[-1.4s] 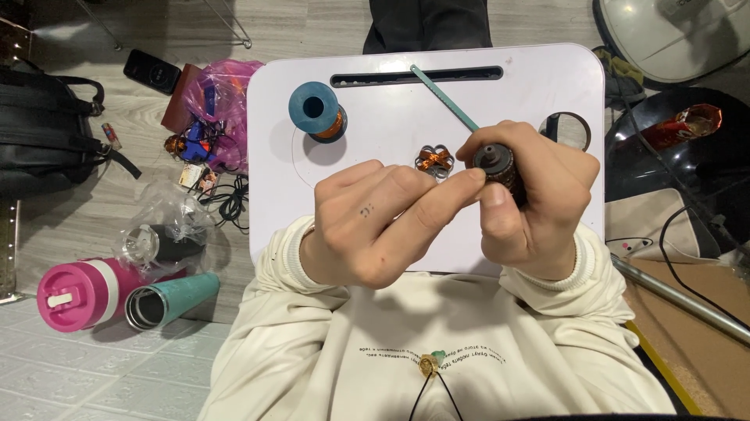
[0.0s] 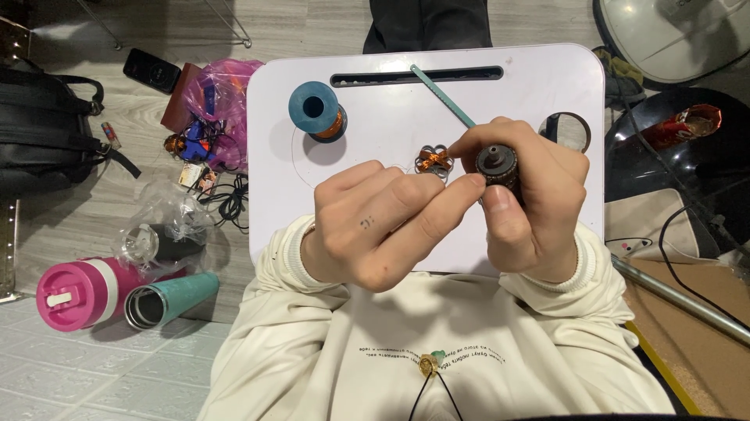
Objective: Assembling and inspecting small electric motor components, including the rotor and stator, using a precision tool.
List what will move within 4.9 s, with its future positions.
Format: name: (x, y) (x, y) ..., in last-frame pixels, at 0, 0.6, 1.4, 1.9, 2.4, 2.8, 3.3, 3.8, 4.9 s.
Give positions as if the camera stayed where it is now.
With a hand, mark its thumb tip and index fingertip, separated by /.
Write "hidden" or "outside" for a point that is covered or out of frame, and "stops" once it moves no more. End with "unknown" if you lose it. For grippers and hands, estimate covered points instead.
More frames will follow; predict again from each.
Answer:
left hand: (444, 196)/(471, 177) (435, 190)/(472, 179) (451, 183)/(474, 177) (471, 195)/(480, 180) (480, 202)/(487, 183) (472, 193)/(480, 177) (469, 188)/(471, 174) (467, 189)/(469, 177) (446, 188)/(462, 178)
right hand: (496, 181)/(460, 149) (497, 181)/(468, 162) (503, 184)/(457, 164) (503, 181)/(459, 170) (520, 183)/(461, 168) (509, 188)/(460, 142) (497, 181)/(465, 140) (501, 187)/(470, 138) (483, 184)/(467, 124)

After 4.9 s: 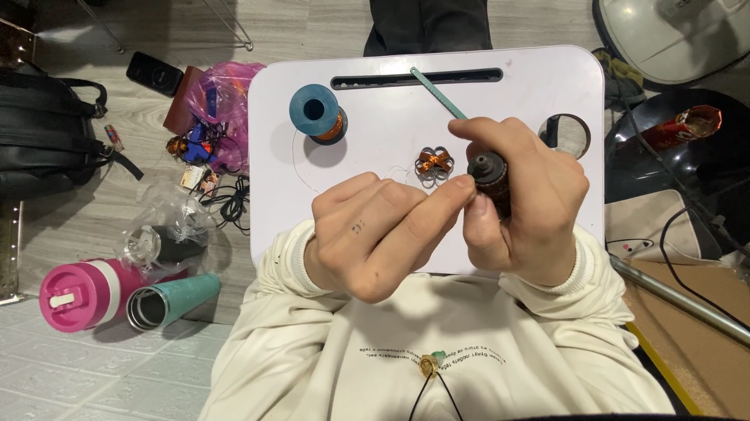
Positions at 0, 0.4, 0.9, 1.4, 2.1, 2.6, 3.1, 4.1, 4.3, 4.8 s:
left hand: (443, 189)/(459, 179) (446, 196)/(466, 182) (459, 198)/(464, 184) (467, 196)/(469, 180) (460, 192)/(461, 184) (460, 200)/(460, 190) (455, 191)/(461, 185) (461, 188)/(467, 185) (470, 202)/(472, 189) (473, 194)/(468, 185)
right hand: (481, 186)/(464, 126) (485, 187)/(469, 153) (484, 190)/(471, 153) (491, 182)/(479, 144) (490, 185)/(479, 148) (487, 185)/(475, 147) (487, 184)/(475, 148) (486, 192)/(462, 162) (494, 196)/(461, 168) (494, 196)/(459, 175)

